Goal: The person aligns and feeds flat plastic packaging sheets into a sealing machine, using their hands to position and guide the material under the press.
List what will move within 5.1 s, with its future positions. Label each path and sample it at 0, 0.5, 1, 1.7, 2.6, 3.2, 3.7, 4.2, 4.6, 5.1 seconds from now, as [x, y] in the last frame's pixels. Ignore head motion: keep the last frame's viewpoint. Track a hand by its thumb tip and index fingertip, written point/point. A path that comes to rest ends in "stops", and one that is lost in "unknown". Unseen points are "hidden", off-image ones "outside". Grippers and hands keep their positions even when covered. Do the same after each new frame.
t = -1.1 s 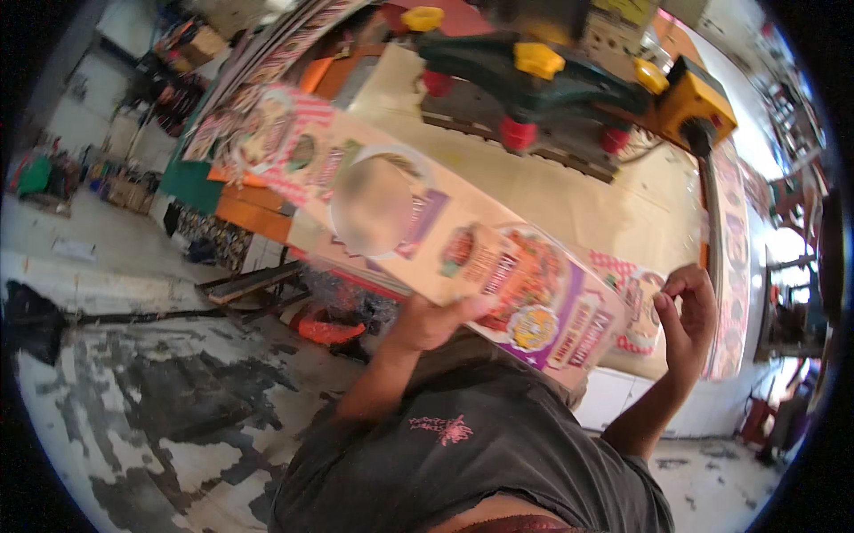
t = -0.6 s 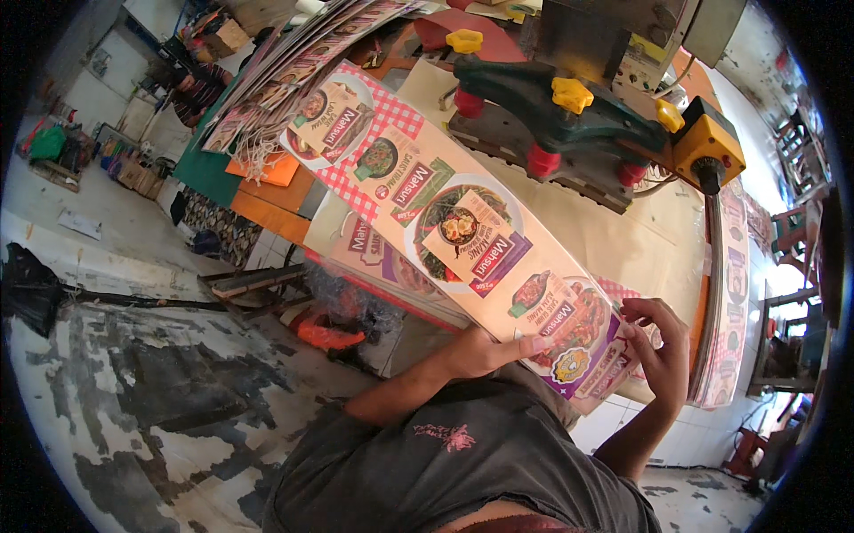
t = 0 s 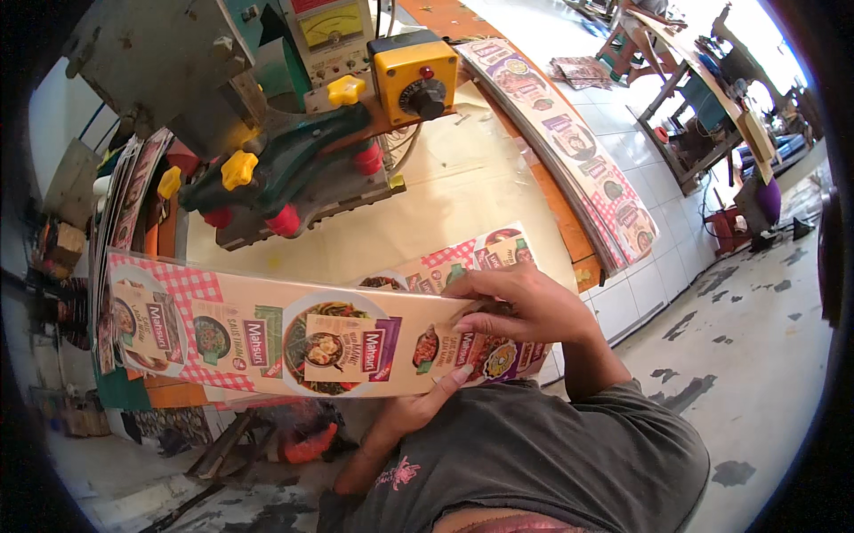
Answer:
long printed Mahsuri packaging sheet: [354, 349] [364, 349] [479, 281] [690, 152] [586, 143] [573, 141] stops
long printed Mahsuri packaging sheet: [390, 280] [390, 280] [390, 280] [390, 280] [390, 280] [390, 280] [390, 280] [372, 319] [352, 338] [352, 328]
left hand: [461, 370]/[461, 339] [470, 377]/[471, 346] [489, 392]/[491, 358] [436, 362]/[423, 312] [437, 372]/[442, 340] [436, 373]/[442, 343] [417, 371]/[421, 342] [436, 366]/[438, 335] [441, 372]/[445, 346] [408, 392]/[416, 347]
right hand: [466, 327]/[454, 297] [472, 321]/[460, 301] [545, 255]/[533, 260] [699, 200]/[696, 192] [581, 142]/[577, 130] [567, 184]/[579, 159] [556, 190]/[557, 189] [531, 224]/[535, 223] [536, 217]/[530, 224] [541, 211]/[530, 194]

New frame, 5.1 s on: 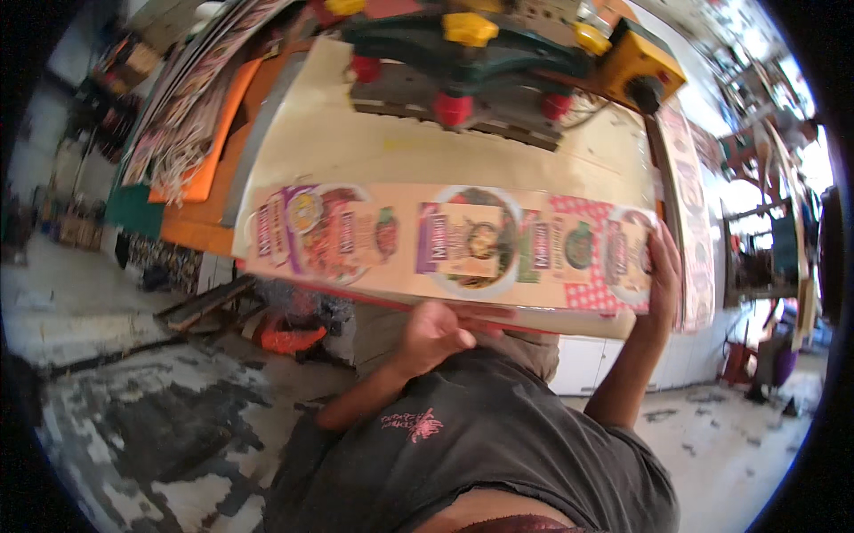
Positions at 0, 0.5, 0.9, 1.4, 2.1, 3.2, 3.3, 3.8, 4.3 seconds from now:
long printed Mahsuri packaging sheet: [460, 240] [362, 240] [342, 238] [320, 246] [332, 264] [385, 312] stops
left hand: [470, 338]/[494, 296] [358, 272]/[367, 238] [344, 272]/[349, 235] [343, 280]/[320, 243] [286, 305]/[256, 242] [385, 319]/[368, 302] [389, 318]/[371, 299] [400, 320]/[376, 295] [391, 325]/[371, 296]
right hand: [656, 236]/[650, 216] [640, 212]/[607, 210] [603, 238]/[589, 247] [571, 259]/[582, 206] [474, 256]/[458, 213] [487, 241]/[465, 209] [492, 238]/[469, 208] [487, 239]/[465, 208] [485, 239]/[462, 205]

